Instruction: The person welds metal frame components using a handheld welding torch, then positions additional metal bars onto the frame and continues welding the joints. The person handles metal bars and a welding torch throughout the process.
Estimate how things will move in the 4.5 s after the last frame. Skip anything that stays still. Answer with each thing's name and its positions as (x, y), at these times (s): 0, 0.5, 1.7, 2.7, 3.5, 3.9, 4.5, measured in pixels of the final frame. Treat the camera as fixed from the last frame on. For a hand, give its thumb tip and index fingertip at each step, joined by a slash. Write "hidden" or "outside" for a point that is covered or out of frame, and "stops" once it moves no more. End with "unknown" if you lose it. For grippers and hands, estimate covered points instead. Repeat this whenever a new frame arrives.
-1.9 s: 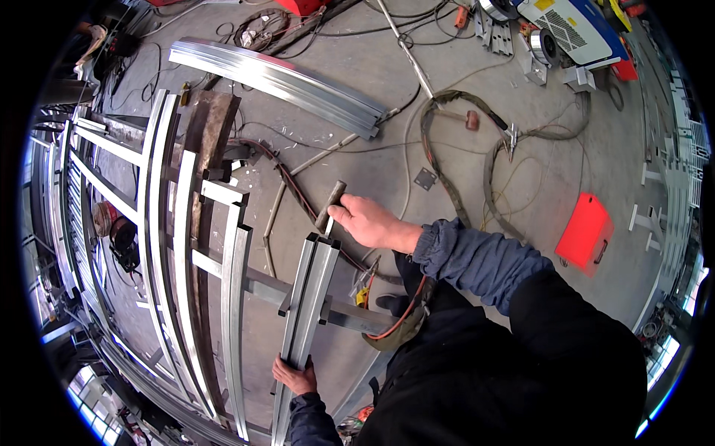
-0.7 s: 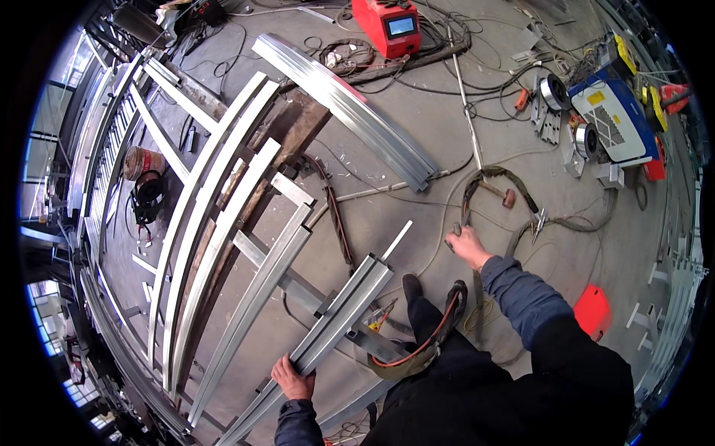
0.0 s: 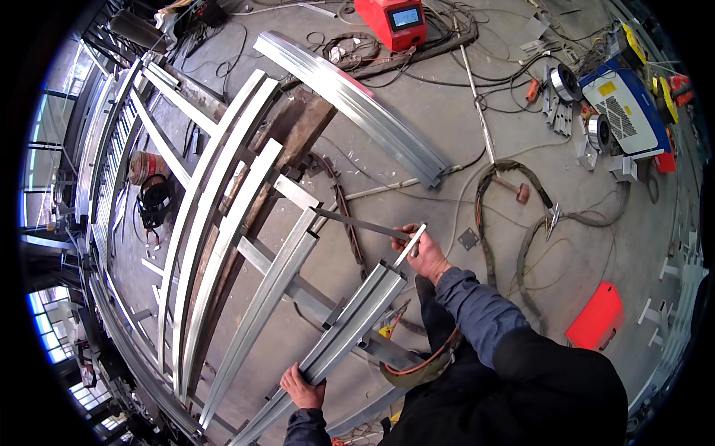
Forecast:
handheld welding torch with yellow grip: (388, 329) (388, 329) (388, 329) outside outside outside outside
T-handled flat metal tool: (374, 229) (360, 225) (326, 224) hidden hidden hidden hidden
left hand: (322, 378)/(295, 364) (322, 378)/(296, 364) (325, 374)/(294, 360) outside outside outside outside
right hand: (413, 230)/(406, 229) (383, 223)/(374, 221) (381, 389)/(378, 377) outside outside outside outside

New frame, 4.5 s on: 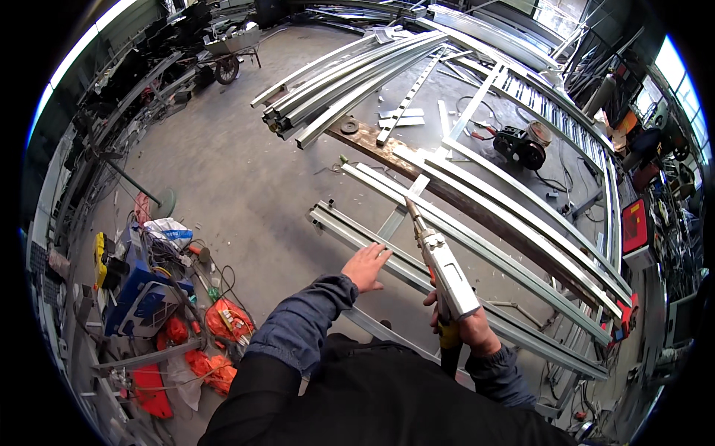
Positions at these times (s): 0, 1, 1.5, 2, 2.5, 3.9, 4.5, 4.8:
handheld welding torch with yellow grip: (451, 285) (349, 265) (346, 262) (343, 263) (344, 263) (352, 269) (387, 227) (374, 230)
left hand: (381, 286)/(390, 251) (374, 257)/(375, 239) (377, 258)/(377, 240) (377, 250)/(376, 240) (375, 257)/(376, 240) (373, 261)/(375, 237) (373, 265)/(375, 247) (374, 263)/(376, 245)
right hand: (450, 303)/(433, 287) (337, 252)/(343, 248) (336, 250)/(342, 248) (337, 252)/(343, 251) (338, 253)/(343, 251) (345, 257)/(349, 252) (387, 206)/(379, 223) (381, 209)/(374, 225)

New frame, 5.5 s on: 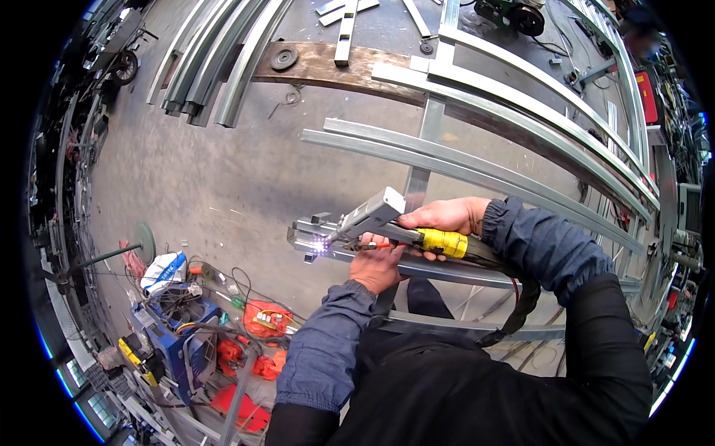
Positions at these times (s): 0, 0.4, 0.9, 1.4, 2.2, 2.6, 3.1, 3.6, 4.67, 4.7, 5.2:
handheld welding torch with yellow grip: (380, 219) (381, 219) (385, 220) (445, 227) (565, 360) (568, 354) (550, 339) (539, 331) stops
left hand: (407, 270)/(403, 241) (405, 271)/(401, 238) (398, 270)/(404, 245) (403, 263)/(407, 235) (431, 273)/(440, 236) (501, 284)/(505, 252) (492, 282)/(499, 253) stops
right hand: (397, 218)/(397, 247) (399, 221)/(403, 248) (400, 221)/(405, 250) (469, 233)/(441, 258) (562, 375)/(558, 362) (571, 373)/(572, 353) (561, 353)/(556, 332) (551, 343)/(547, 322) stops

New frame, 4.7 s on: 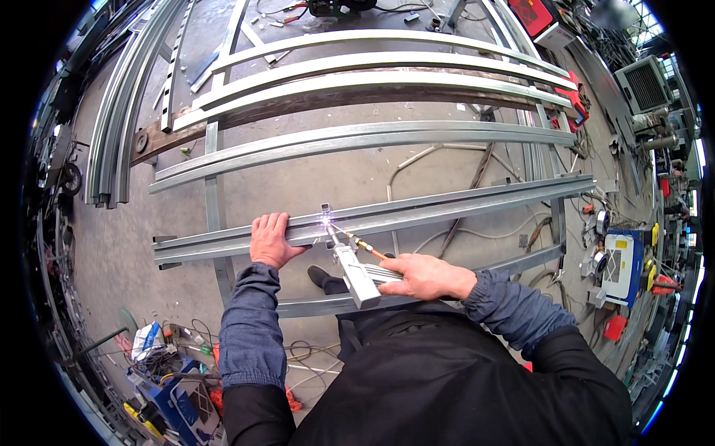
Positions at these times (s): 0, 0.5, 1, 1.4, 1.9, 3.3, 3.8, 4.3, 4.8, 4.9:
handheld welding torch with yellow grip: (359, 279) (360, 278) (365, 278) (366, 278) (418, 230) (374, 185) (376, 185) (379, 186) (480, 236) (490, 277)
right hand: (382, 291)/(381, 270) (384, 290)/(383, 269) (388, 290)/(386, 270) (392, 289)/(388, 269) (438, 231)/(425, 237) (391, 178)/(397, 203) (392, 177)/(398, 204) (396, 178)/(400, 205) (491, 249)/(471, 249) (504, 289)/(487, 280)

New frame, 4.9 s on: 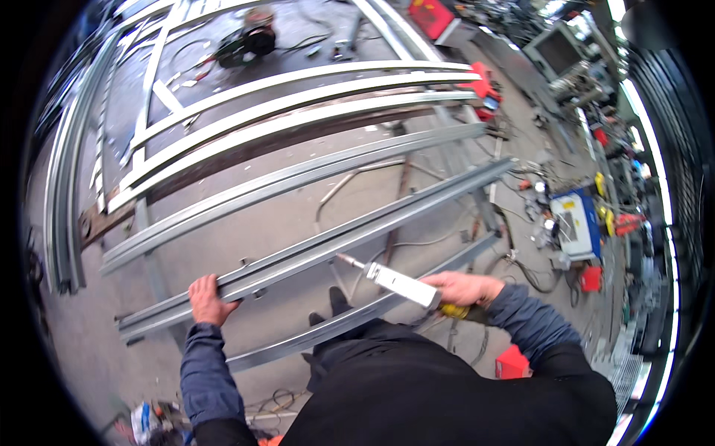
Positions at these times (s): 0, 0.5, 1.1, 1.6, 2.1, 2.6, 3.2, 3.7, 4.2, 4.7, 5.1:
handheld welding torch with yellow grip: (408, 289) (490, 321) (517, 282) (505, 241) (498, 213) (490, 221) (479, 229) (476, 223) stops
left hand: (237, 300)/(216, 279) (284, 273)/(269, 236) (392, 212)/(373, 204) (394, 212)/(380, 210) (383, 217)/(375, 200) (384, 221)/(378, 205) (407, 223)/(392, 201) stops
right hand: (423, 296)/(408, 292) (501, 337)/(493, 320) (527, 294)/(519, 282) (520, 258)/(508, 248) (511, 224)/(500, 223) (503, 231)/(495, 227) (497, 233)/(484, 229) (493, 228)/(483, 224) stops

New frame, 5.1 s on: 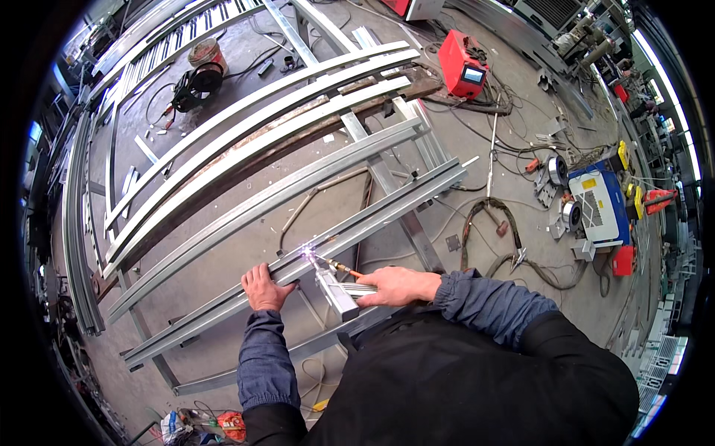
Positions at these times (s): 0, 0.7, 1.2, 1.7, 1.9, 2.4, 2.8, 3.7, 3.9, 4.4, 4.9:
handheld welding torch with yellow grip: (339, 294) (340, 294) (341, 293) (343, 293) (343, 292) (345, 292) (363, 288) (339, 211) (335, 206) stops

